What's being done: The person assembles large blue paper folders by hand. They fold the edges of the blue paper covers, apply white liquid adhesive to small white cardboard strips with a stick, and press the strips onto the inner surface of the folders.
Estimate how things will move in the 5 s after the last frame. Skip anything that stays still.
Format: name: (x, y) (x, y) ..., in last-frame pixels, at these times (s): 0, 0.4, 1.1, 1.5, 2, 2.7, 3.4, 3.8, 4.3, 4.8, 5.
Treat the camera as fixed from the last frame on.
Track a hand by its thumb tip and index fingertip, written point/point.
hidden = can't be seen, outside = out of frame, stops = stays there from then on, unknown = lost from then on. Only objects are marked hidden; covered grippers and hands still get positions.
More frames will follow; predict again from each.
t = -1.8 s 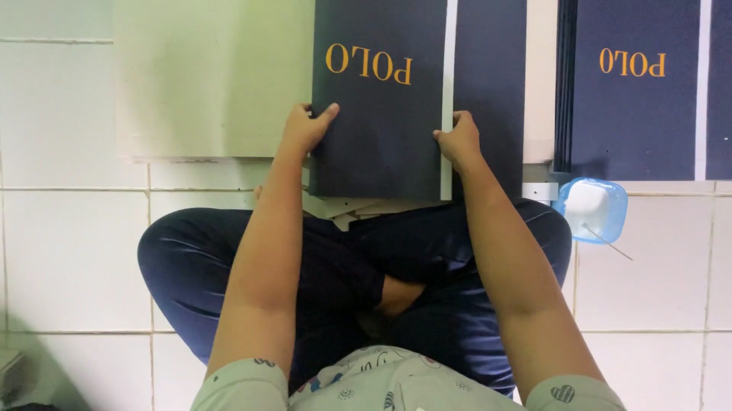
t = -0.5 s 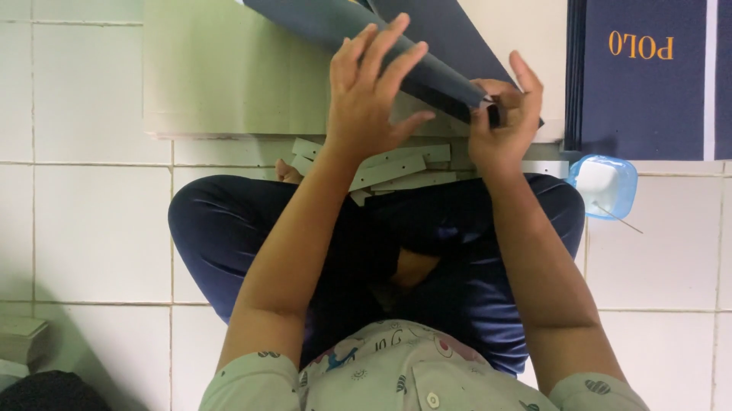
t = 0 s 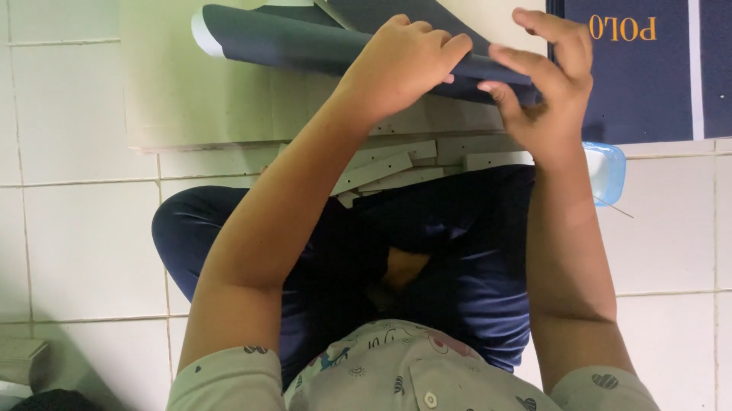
navy POLO paper folder: (360, 40) (381, 48) (375, 123) (360, 126) (360, 125) (392, 81) (396, 42) (402, 31) (403, 61) (393, 63) (423, 59)
left hand: (450, 64)/(450, 56) (445, 100)/(473, 68) (437, 218)/(450, 207) (436, 216)/(449, 205) (436, 219)/(448, 209) (427, 171)/(442, 155) (438, 82)/(451, 77) (443, 62)/(457, 43) (484, 102)/(504, 70) (504, 87)/(510, 71) (424, 87)/(419, 61)
right hand: (478, 74)/(494, 50) (537, 118)/(565, 32) (442, 152)/(470, 140) (445, 143)/(470, 126) (457, 115)/(486, 115) (536, 73)/(545, 67) (505, 128)/(518, 81) (531, 93)/(579, 50) (525, 87)/(537, 90) (575, 66)/(541, 84) (633, 50)/(596, 64)

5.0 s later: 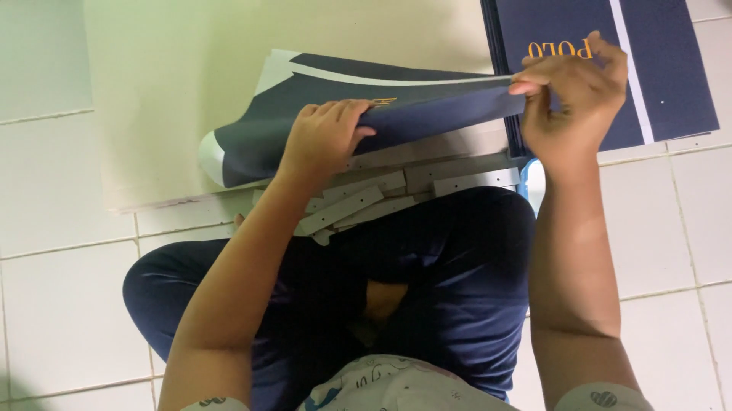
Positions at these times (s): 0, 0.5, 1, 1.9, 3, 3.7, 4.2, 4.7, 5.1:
navy POLO paper folder: (366, 105) (369, 121) (363, 116) (396, 120) (311, 111) (308, 118) (326, 113) (321, 109) (346, 102)
left hand: (374, 128)/(366, 105) (342, 114)/(344, 109) (367, 113)/(368, 124) (213, 146)/(224, 145) (269, 92)/(276, 96) (166, 139)/(211, 159) (251, 152)/(258, 157) (258, 154)/(247, 158) (269, 139)/(260, 142)
right hand: (548, 80)/(518, 96) (423, 94)/(430, 81) (405, 98)/(393, 116) (484, 76)/(455, 74) (489, 108)/(502, 107) (420, 175)/(432, 195) (387, 138)/(394, 136) (444, 132)/(457, 126) (495, 102)/(499, 95)

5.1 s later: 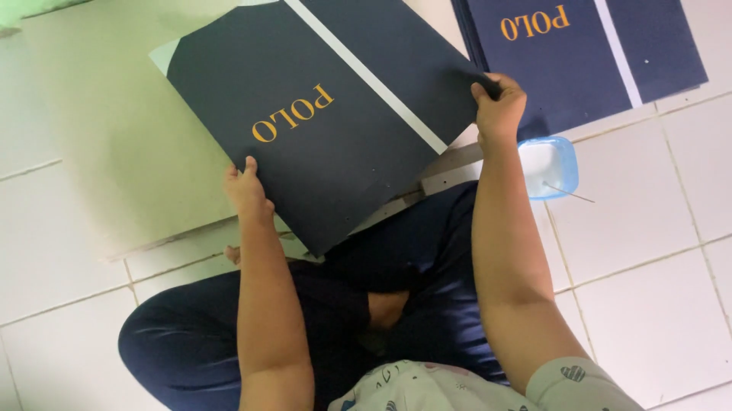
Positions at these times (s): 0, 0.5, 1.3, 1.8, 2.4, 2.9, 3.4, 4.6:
navy POLO paper folder: (320, 108) (493, 56) (564, 15) (554, 17) (565, 25) stops
large cream paper sheet: (137, 137) (137, 137) (137, 137) (137, 137) (137, 137) (137, 137) (137, 137) (260, 96)
left hand: (247, 158)/(239, 161) (388, 60)/(383, 53) (493, 40)/(477, 36) (484, 43)/(469, 40) (420, 107)/(412, 103) (286, 200)/(283, 176) (291, 197)/(283, 176) (301, 191)/(294, 162)
right hand: (475, 85)/(479, 77) (686, 64)/(709, 58) (699, 51)/(705, 48) (675, 79)/(714, 72) (622, 14)/(622, 4) (356, 175)/(350, 152) (374, 169)/(371, 159) (360, 173)/(354, 151)

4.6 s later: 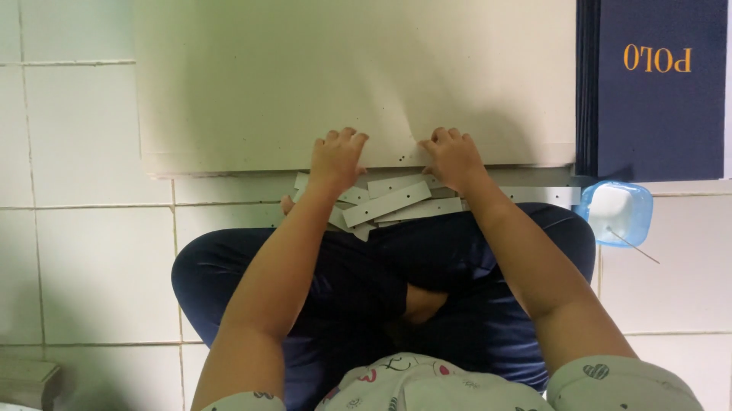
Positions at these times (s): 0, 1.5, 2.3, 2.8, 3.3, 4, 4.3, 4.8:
large cream paper sheet: (355, 63) (359, 71) (357, 76) (353, 82) (353, 85) stops
left hand: (362, 170)/(364, 139) (350, 166)/(362, 160) (351, 168)/(359, 163) (352, 172)/(357, 168) (360, 183)/(369, 165) stops
right hand: (424, 168)/(424, 145) (424, 154)/(421, 133) (427, 158)/(430, 158) (424, 168)/(426, 167) (424, 164)/(421, 158) (421, 177)/(409, 175) (418, 168)/(413, 165) (429, 158)/(427, 150)

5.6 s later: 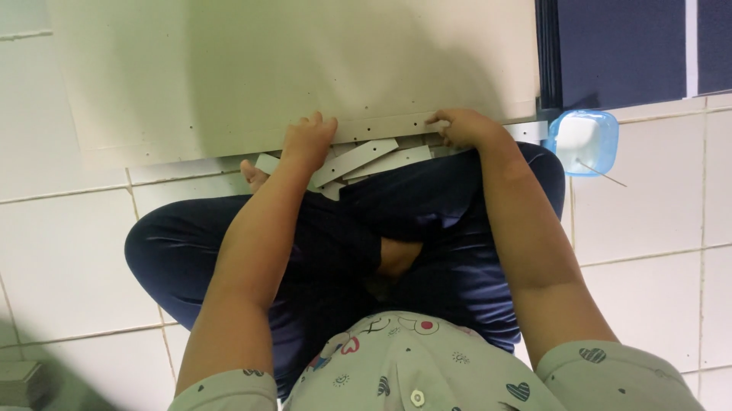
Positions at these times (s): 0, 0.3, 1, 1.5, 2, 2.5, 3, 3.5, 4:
bundle of white cardboard strips: (355, 161) (355, 161) (363, 156) (336, 51) (335, 50) (336, 56) (338, 64) (333, 62) (332, 62)
left hand: (323, 148)/(328, 129) (349, 159)/(336, 158) (355, 174)/(355, 151) (323, 66)/(320, 42) (356, 77)/(340, 51) (356, 85)/(341, 63) (360, 89)/(349, 69) (361, 88)/(350, 69) (355, 92)/(350, 72)
right hand: (441, 131)/(433, 124) (421, 137)/(419, 133) (378, 170)/(371, 150) (370, 91)/(371, 69) (347, 94)/(348, 89) (354, 95)/(349, 94) (359, 103)/(356, 102) (359, 101)/(355, 102) (366, 101)/(362, 104)

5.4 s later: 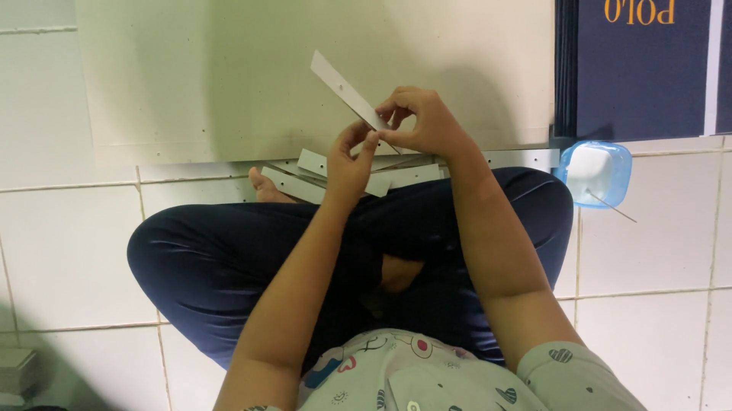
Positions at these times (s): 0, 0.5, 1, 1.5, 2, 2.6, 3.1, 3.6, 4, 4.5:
white two-hole cardboard strip: (352, 98) (376, 77) (367, 88) (312, 90) (122, 68) (70, 91) (92, 106) (112, 104) (112, 122) (179, 151)
white two-hole cardboard strip: (356, 99) (380, 77) (388, 87) (403, 115) (392, 143) (402, 142) (399, 142) (413, 144) stops
left hand: (375, 130)/(371, 120) (383, 98)/(376, 95) (362, 95)/(365, 100) (297, 94)/(285, 111) (143, 78)/(145, 84) (92, 84)/(93, 86) (110, 110)/(108, 116) (123, 113)/(123, 119) (112, 126)/(123, 132) (138, 165)/(130, 169)
right hand: (376, 135)/(377, 111) (374, 107)/(372, 101) (396, 101)/(382, 106) (415, 133)/(417, 132) (411, 150)/(407, 137) (427, 146)/(415, 136) (409, 152)/(400, 128) (267, 123)/(264, 96) (145, 114)/(150, 106) (210, 145)/(212, 142)

